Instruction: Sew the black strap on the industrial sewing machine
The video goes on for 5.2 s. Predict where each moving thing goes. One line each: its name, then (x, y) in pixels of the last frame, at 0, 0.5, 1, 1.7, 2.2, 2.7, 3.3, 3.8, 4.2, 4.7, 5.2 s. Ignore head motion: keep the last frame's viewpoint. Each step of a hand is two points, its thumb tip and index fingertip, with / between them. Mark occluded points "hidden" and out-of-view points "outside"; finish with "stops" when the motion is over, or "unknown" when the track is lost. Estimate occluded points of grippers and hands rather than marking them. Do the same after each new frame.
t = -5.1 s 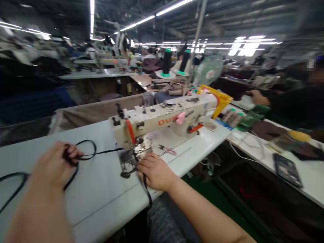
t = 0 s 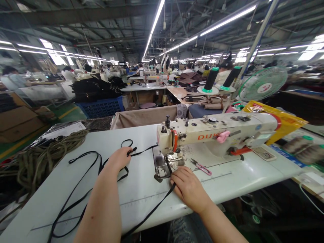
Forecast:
left hand: (128, 156)/(134, 152) (115, 147)/(116, 145) (104, 147)/(100, 144) (81, 152)/(74, 151) (84, 153)/(74, 150) unknown

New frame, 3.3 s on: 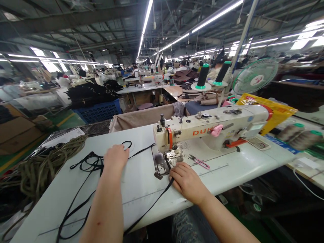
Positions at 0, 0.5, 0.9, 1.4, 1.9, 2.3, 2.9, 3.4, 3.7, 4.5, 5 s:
long black strap: (167, 162) (168, 163) (168, 163) (168, 162) (169, 162) (168, 163) (168, 164) (167, 163) (166, 165) (174, 174) (176, 173)
left hand: (128, 149)/(124, 149) (137, 151)/(138, 152) (119, 155)/(120, 155) (98, 158)/(96, 155) (143, 152)/(144, 147) (131, 149)/(132, 151) (116, 167)/(115, 169) (121, 182)/(120, 185) (133, 193)/(133, 197) (160, 229)/(159, 234) (164, 232)/(163, 231)
right hand: (172, 177)/(168, 176) (172, 177)/(169, 177) (172, 177)/(169, 177) (172, 177)/(170, 178) (172, 177)/(170, 179) (172, 177)/(170, 179) (172, 177)/(170, 178) (172, 176)/(168, 175) (170, 183)/(162, 179) (179, 190)/(186, 200) (180, 190)/(187, 200)

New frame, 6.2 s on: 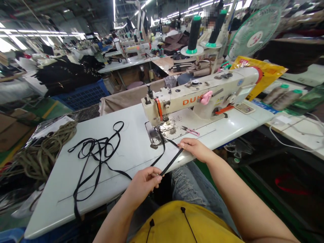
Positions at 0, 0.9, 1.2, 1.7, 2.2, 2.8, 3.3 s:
left hand: (163, 178)/(162, 176) (166, 182)/(170, 170) (153, 171)/(156, 171) (134, 176)/(139, 172) (134, 178)/(140, 174) (136, 173)/(139, 169) (137, 174)/(137, 181)
right hand: (178, 143)/(182, 149) (179, 144)/(181, 149) (181, 151)/(182, 153) (191, 156)/(184, 155) (190, 155)/(183, 156) (185, 152)/(182, 154) (184, 150)/(185, 156)

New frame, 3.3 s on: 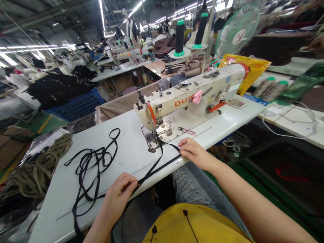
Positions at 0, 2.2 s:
long black strap: (169, 144) (157, 153)
left hand: (137, 181)/(137, 187) (163, 155)/(165, 159)

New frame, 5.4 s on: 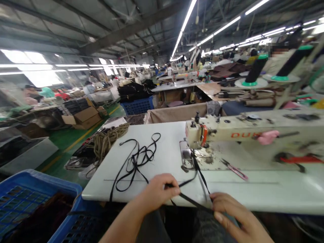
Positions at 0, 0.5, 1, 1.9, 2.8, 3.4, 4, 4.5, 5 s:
long black strap: (200, 173) (218, 183) (222, 184) (220, 183) (220, 181) (222, 179) (223, 178) (217, 176) (202, 173)
left hand: (180, 192)/(178, 195) (185, 191)/(179, 194) (188, 191)/(180, 193) (182, 189)/(174, 191) (177, 185)/(170, 188) (174, 189)/(171, 187) (171, 201)/(176, 205) (170, 195)/(173, 195) (184, 202)/(187, 207)

